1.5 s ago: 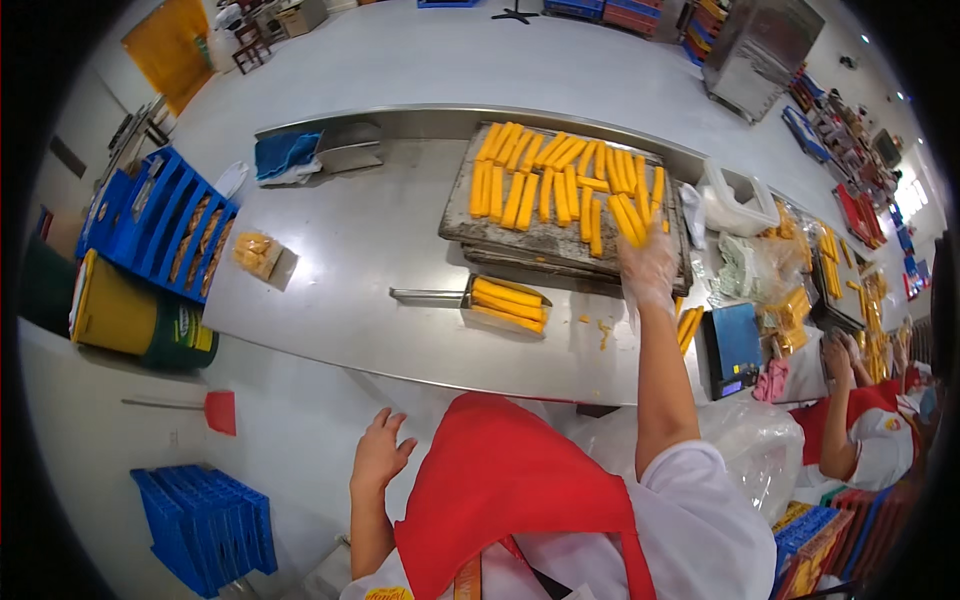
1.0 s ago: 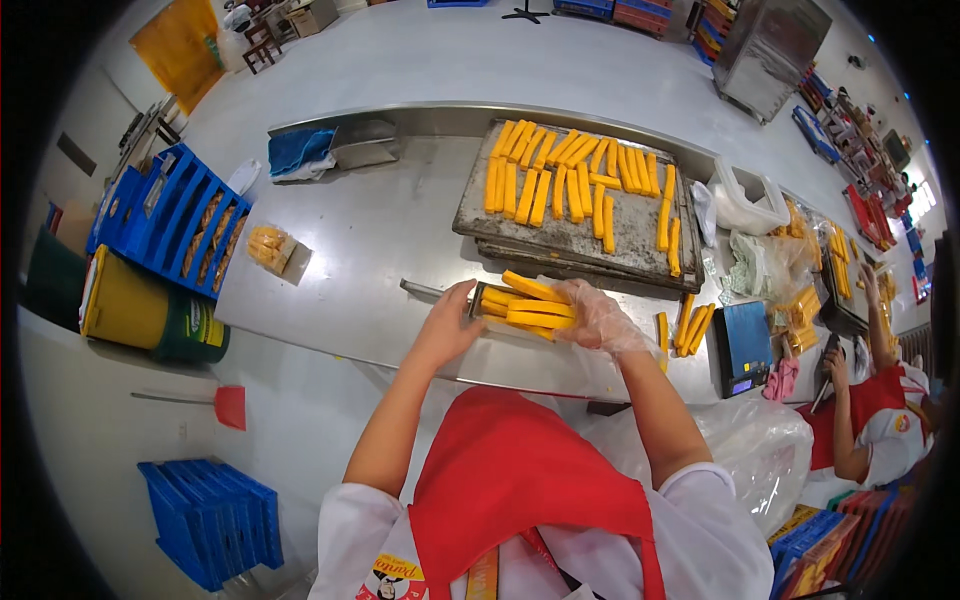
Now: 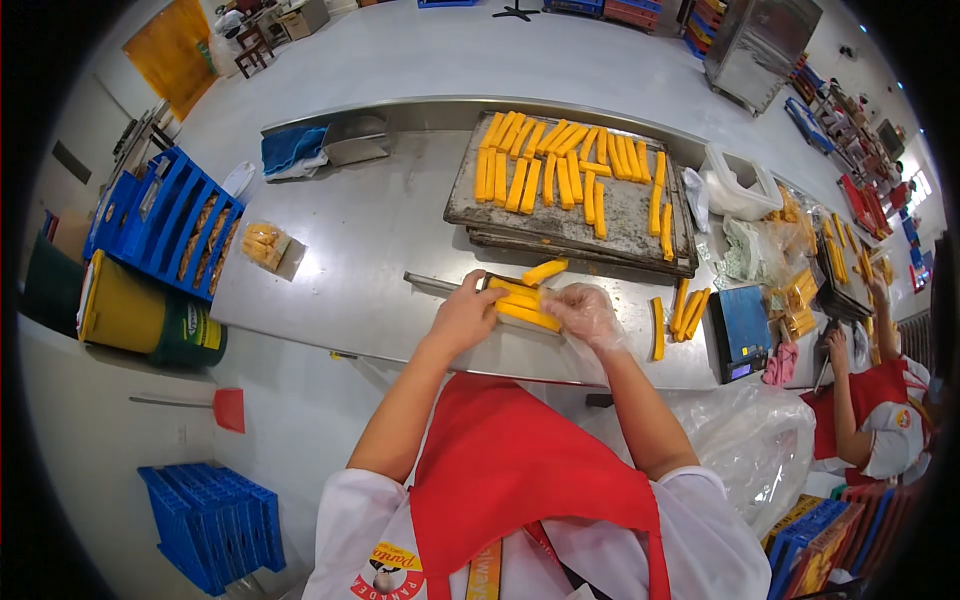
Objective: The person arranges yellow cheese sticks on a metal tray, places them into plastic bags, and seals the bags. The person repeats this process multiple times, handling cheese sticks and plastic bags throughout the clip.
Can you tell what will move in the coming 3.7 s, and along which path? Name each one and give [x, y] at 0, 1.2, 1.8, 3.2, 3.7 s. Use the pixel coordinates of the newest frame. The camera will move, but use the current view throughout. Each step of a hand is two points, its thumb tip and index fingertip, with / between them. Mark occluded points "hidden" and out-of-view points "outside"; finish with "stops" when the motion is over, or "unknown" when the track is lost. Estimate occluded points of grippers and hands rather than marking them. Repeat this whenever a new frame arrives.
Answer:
metal scoop: [498, 295] [496, 303] [507, 308] [526, 319] [517, 328]
handful of yellow cheese sticks: [525, 298] [529, 310] [528, 311] [545, 321] [541, 323]
bundle of yellow cheese sticks: [522, 312] [524, 320] [526, 321] [543, 331] [539, 334]
left hand: [491, 310]/[503, 290] [485, 318]/[499, 299] [489, 324]/[493, 295] [510, 349]/[531, 334] [726, 472]/[740, 469]
right hand: [545, 306]/[552, 292] [574, 321]/[575, 307] [609, 326]/[609, 320] [679, 352]/[676, 354] [642, 569]/[644, 560]

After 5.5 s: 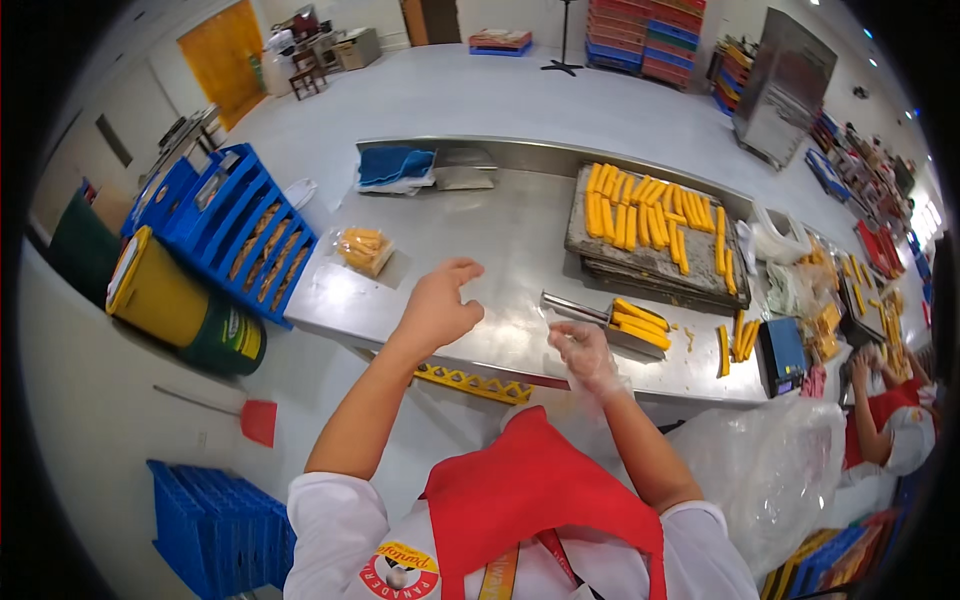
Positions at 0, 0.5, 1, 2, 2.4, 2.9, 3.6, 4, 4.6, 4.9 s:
metal scoop: [621, 324] [621, 324] [621, 324] [608, 354] [599, 332] [612, 337] [598, 319] [599, 332] [624, 331] [624, 331]
handful of yellow cheese sticks: [641, 321] [641, 321] [641, 321] [607, 340] [589, 325] [586, 324] [572, 313] [576, 320] [508, 295] [457, 269]
bundle of yellow cheese sticks: [639, 328] [639, 328] [639, 328] [599, 348] [583, 334] [576, 331] [566, 322] [574, 328] [508, 301] [457, 277]
small clear plastic bag: [513, 307] [501, 304] [479, 310] [529, 302] [521, 291] [517, 302] [537, 313] [534, 313] [514, 297] [458, 271]
left hand: [469, 303]/[475, 274] [487, 312]/[487, 270] [471, 332]/[483, 310] [491, 307]/[517, 276] [530, 324]/[554, 288] [547, 339]/[552, 307] [510, 312]/[493, 277] [555, 343]/[573, 297] [494, 322]/[499, 286] [476, 283]/[458, 259]
right hand: [554, 336]/[556, 335] [501, 241]/[491, 252] [590, 311]/[568, 316] [635, 384]/[632, 383] [622, 351]/[622, 364] [585, 350]/[588, 319] [579, 341]/[576, 308] [656, 340]/[659, 350] [658, 338]/[658, 332] [663, 340]/[659, 336]

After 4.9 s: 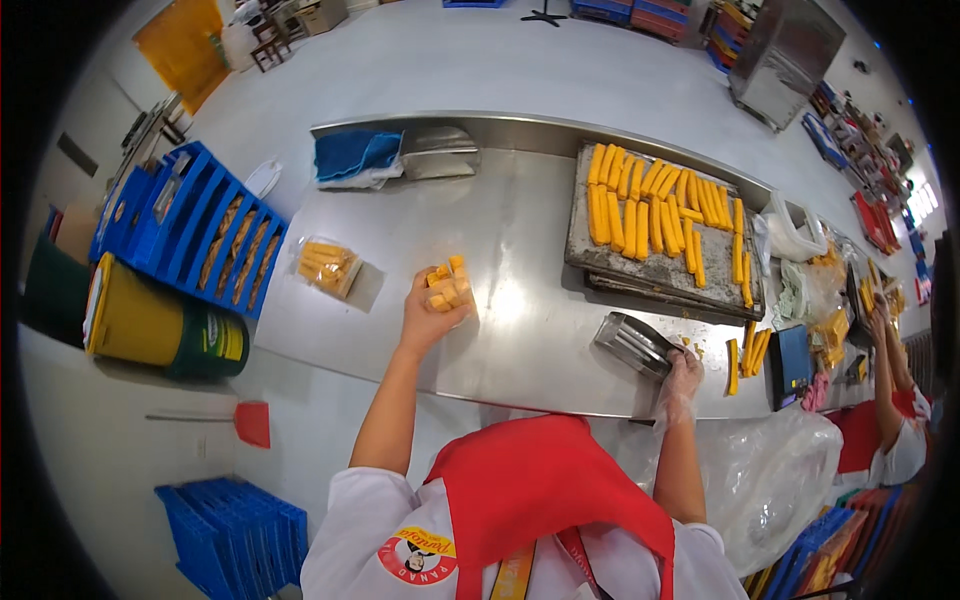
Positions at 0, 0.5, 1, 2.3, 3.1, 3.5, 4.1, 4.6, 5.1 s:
metal scoop: [636, 345] [624, 344] [547, 316] [593, 347] stops
handful of yellow cheese sticks: [447, 285] [460, 191] [469, 189] stops
bundle of yellow cheese sticks: [447, 291] [458, 196] [470, 194] stops
small clear plastic bag: [449, 285] [472, 192] stops
handful of yellow cheese sticks: [642, 228] [642, 228] [646, 223] [614, 354] [623, 351] stops
pair of yellow cheese sticks: [753, 349] [753, 349] [753, 349] [753, 349] [747, 352] [736, 357] [685, 357] [634, 347] [633, 346]
left hand: [470, 301]/[448, 266] [512, 225]/[499, 183] [563, 329]/[550, 274] [585, 370]/[599, 334] [593, 373]/[610, 329] [597, 374]/[617, 331] [593, 371]/[611, 331] [601, 358]/[615, 330] [601, 349]/[610, 337]
right hand: [675, 351]/[671, 345] [653, 355]/[650, 349] [619, 249]/[646, 241] [696, 365]/[699, 366] [734, 370]/[739, 375] [733, 383]/[744, 374] [689, 384]/[699, 374] [636, 365]/[646, 344] [676, 286]/[677, 286]

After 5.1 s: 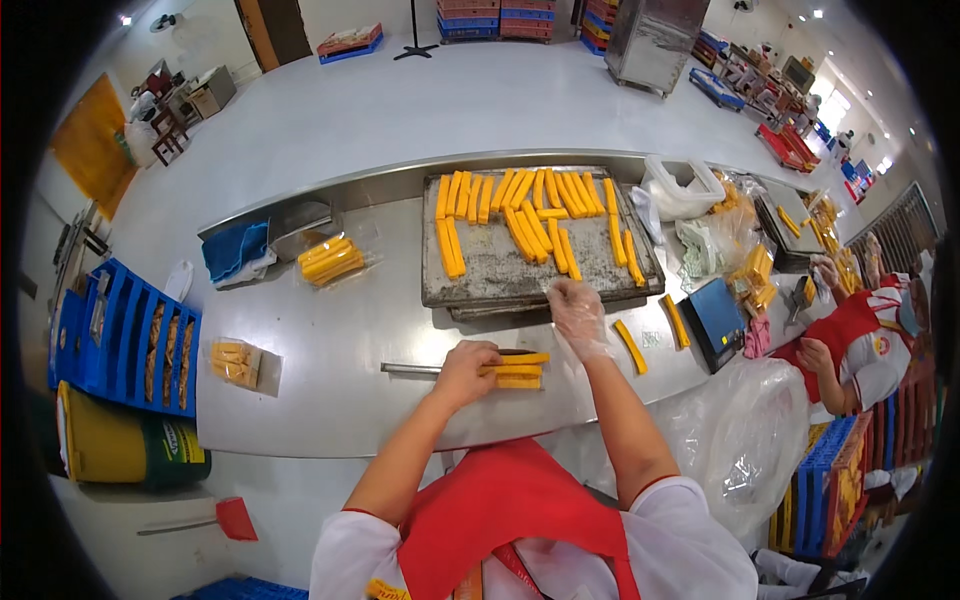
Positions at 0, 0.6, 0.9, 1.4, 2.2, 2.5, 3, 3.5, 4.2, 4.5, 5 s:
metal scoop: [486, 371] [487, 370] [487, 369] [484, 375] [435, 372] [435, 371] [442, 367] stops
handful of yellow cheese sticks: [516, 376] [514, 378] [518, 374] [514, 379] [463, 369] [463, 369] [468, 367] stops
pair of yellow cheese sticks: [518, 364] [516, 365] [520, 362] [511, 366] [454, 357] [456, 357] [465, 356] [474, 357] [471, 362] [475, 358] [462, 359]
yellow cheese stick: [531, 235] [543, 276] [539, 380] [517, 385] [467, 372] [467, 374] hidden hidden hidden hidden hidden
yellow cheese stick: [446, 249] [446, 249] [446, 249] [446, 249] [469, 266] [464, 286] [473, 373] stops
pair of yellow cheese sticks: hidden hidden hidden [572, 195] [572, 195] [572, 195] [572, 195] [572, 195] [572, 195] [590, 207] [496, 353]
left hand: [493, 375]/[498, 361] [493, 375]/[498, 362] [490, 373]/[497, 362] [492, 375]/[489, 345] [440, 374]/[430, 344] [448, 374]/[434, 340] [462, 391]/[445, 336] [470, 389]/[451, 328] stops
right hand: [549, 291]/[553, 289] [566, 309]/[565, 292] [570, 390]/[563, 374] [544, 348]/[539, 339] [501, 275]/[503, 268] [500, 287]/[498, 283] [510, 371]/[498, 356] [547, 268]/[548, 267] [584, 230]/[592, 228] [593, 235]/[607, 226] [539, 365]/[524, 342]

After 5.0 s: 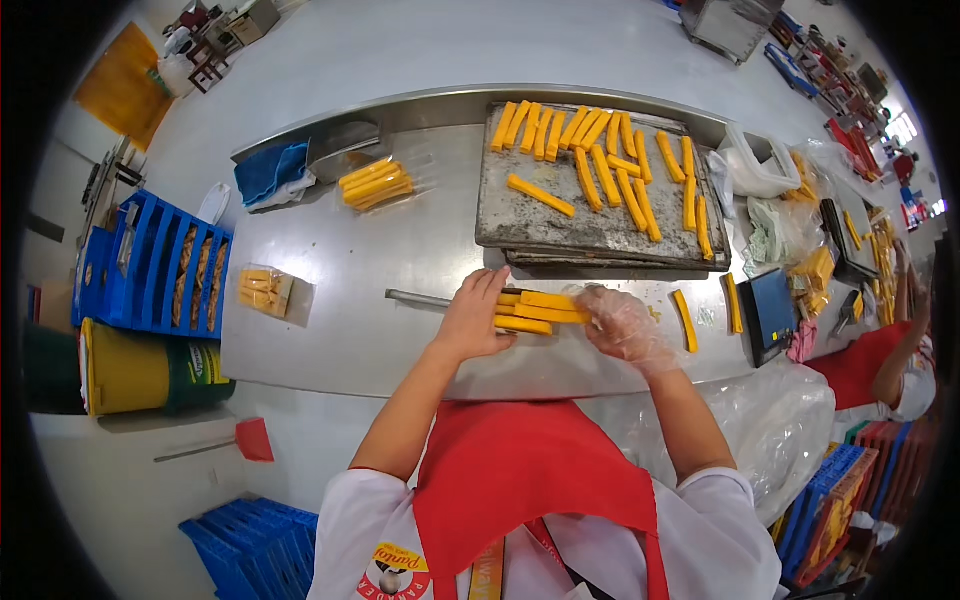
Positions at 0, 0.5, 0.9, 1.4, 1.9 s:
pair of yellow cheese sticks: [510, 304] [529, 310] stops
pair of yellow cheese sticks: [552, 307] [530, 309] stops
left hand: [513, 338]/[505, 269] [515, 343]/[501, 267] [450, 362]/[432, 301] [522, 364]/[541, 305] [756, 476]/[777, 472]
right hand: [591, 323]/[579, 296] [615, 323]/[608, 299] [714, 330]/[719, 321] [707, 314]/[706, 318] [737, 520]/[736, 513]

